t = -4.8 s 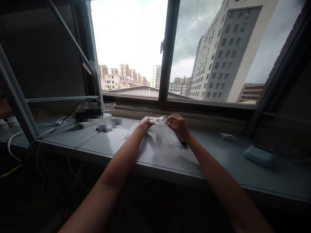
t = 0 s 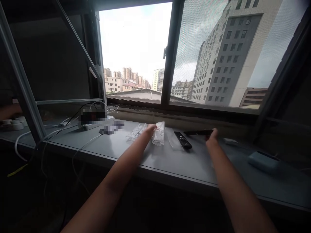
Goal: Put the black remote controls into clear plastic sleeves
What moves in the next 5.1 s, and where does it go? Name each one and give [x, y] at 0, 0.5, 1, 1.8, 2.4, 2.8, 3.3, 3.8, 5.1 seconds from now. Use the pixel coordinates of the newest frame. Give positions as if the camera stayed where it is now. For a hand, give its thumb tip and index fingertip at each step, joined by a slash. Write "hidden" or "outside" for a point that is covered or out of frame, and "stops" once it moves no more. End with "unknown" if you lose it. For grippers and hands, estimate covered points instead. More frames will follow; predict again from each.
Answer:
black remote control: [197, 133] [189, 136] [192, 138] stops
clear plastic sleeve: hidden [158, 133] [158, 133] [180, 129] [184, 130] [183, 132] [170, 134] [175, 140] [175, 140]
right hand: [212, 127]/[206, 128] [190, 133]/[190, 132] [192, 136]/[192, 130] [188, 125]/[188, 125] [198, 123]/[200, 127] [199, 128]/[200, 130] [192, 130]/[191, 132] [194, 133]/[195, 132] [187, 135]/[188, 134]

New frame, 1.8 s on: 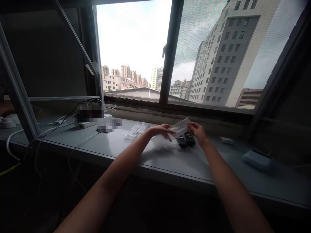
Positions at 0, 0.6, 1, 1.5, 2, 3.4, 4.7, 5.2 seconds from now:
black remote control: [140, 130] [140, 130] [140, 130] [140, 130] [140, 130] [140, 130] [149, 131] [158, 124]
clear plastic sleeve: [178, 128] [182, 129] [181, 131] [168, 133] [173, 139] stops
clear plastic sleeve: [139, 131] [139, 131] [139, 131] [139, 131] [139, 131] [139, 131] [149, 132] [159, 123]
left hand: [177, 134]/[179, 132] [170, 138]/[169, 136] [167, 137]/[168, 134] [169, 133]/[166, 127] [174, 134]/[174, 135] unknown
right hand: [186, 124]/[186, 124] [196, 122]/[197, 126] [197, 127]/[198, 129] [190, 129]/[189, 131] [192, 132]/[193, 131] [185, 134]/[186, 133] [184, 135]/[185, 134] [181, 125]/[179, 124]

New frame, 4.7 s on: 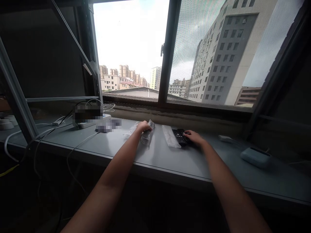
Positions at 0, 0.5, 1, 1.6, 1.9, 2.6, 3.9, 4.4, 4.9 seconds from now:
black remote control: [148, 131] [157, 123] [158, 124] [161, 123] [162, 123] [165, 124] [161, 123] [166, 120] [193, 116]
clear plastic sleeve: [148, 131] [158, 122] [158, 123] [161, 122] [162, 122] [165, 122] [160, 121] [149, 120] [155, 124]
left hand: [152, 130]/[148, 128] [154, 118]/[154, 118] [155, 119]/[155, 119] [159, 120]/[160, 119] [161, 120]/[162, 120] [164, 121]/[165, 122] unknown
right hand: [183, 134]/[184, 133] [180, 124]/[178, 123] [168, 126]/[167, 126] [169, 128]/[164, 126] [169, 128]/[164, 126] [169, 128]/[166, 128] [170, 127]/[166, 127] [177, 121]/[174, 117] [207, 116]/[206, 113]

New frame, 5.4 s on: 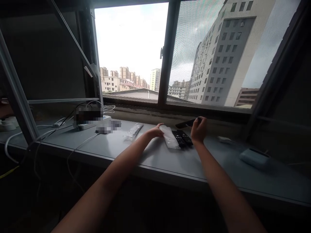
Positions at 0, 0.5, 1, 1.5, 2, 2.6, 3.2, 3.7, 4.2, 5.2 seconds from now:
black remote control: [188, 123] [192, 131] [191, 136] [191, 137] [193, 139] stops
left hand: [163, 134]/[163, 124] [170, 133]/[165, 123] [173, 140]/[171, 133] [179, 143]/[175, 134] [175, 143]/[177, 137] [174, 142]/[174, 137] [180, 147]/[176, 137] [167, 130]/[166, 127] [169, 134]/[166, 136] [162, 131]/[161, 133]
right hand: [198, 119]/[197, 119] [202, 126]/[200, 127] [192, 136]/[196, 134] [186, 132]/[191, 131] [181, 135]/[183, 134] [178, 135]/[181, 133] stops

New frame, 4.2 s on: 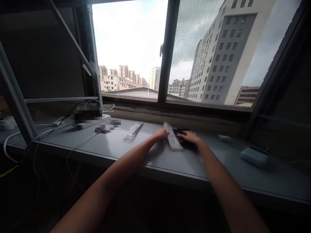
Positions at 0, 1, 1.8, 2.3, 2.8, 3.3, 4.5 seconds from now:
black remote control: [134, 130] [134, 130] [141, 131] [143, 132] [147, 127] [156, 124] [159, 124]
clear plastic sleeve: [133, 131] [133, 131] [141, 131] [143, 133] [147, 127] [156, 123] [159, 123]
left hand: [169, 133]/[166, 135] [162, 130]/[161, 132] [145, 127]/[139, 123] [147, 128]/[141, 126] [150, 120]/[147, 121] [154, 120]/[154, 121] [159, 121]/[160, 122]
right hand: [178, 133]/[182, 132] [178, 133]/[181, 133] [191, 133]/[183, 129] [187, 132]/[181, 130] [185, 129]/[180, 129] [166, 126]/[164, 127] [169, 127]/[166, 127]

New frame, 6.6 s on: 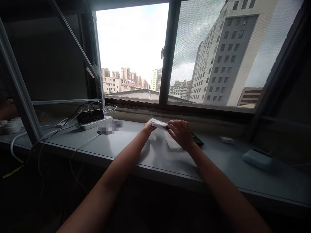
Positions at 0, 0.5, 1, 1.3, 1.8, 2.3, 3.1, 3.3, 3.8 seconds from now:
black remote control: [160, 125] [181, 121] [197, 122] [199, 122] [204, 125] [199, 132] [199, 137] stops
clear plastic sleeve: [158, 124] [164, 129] [169, 134] [172, 137] stops
right hand: [169, 128]/[167, 126] [199, 117]/[195, 115] [217, 122]/[213, 120] [218, 122]/[213, 120] [217, 124]/[214, 121] [206, 126]/[204, 127] [204, 141]/[201, 136] [203, 139]/[199, 136] [214, 137]/[215, 140]

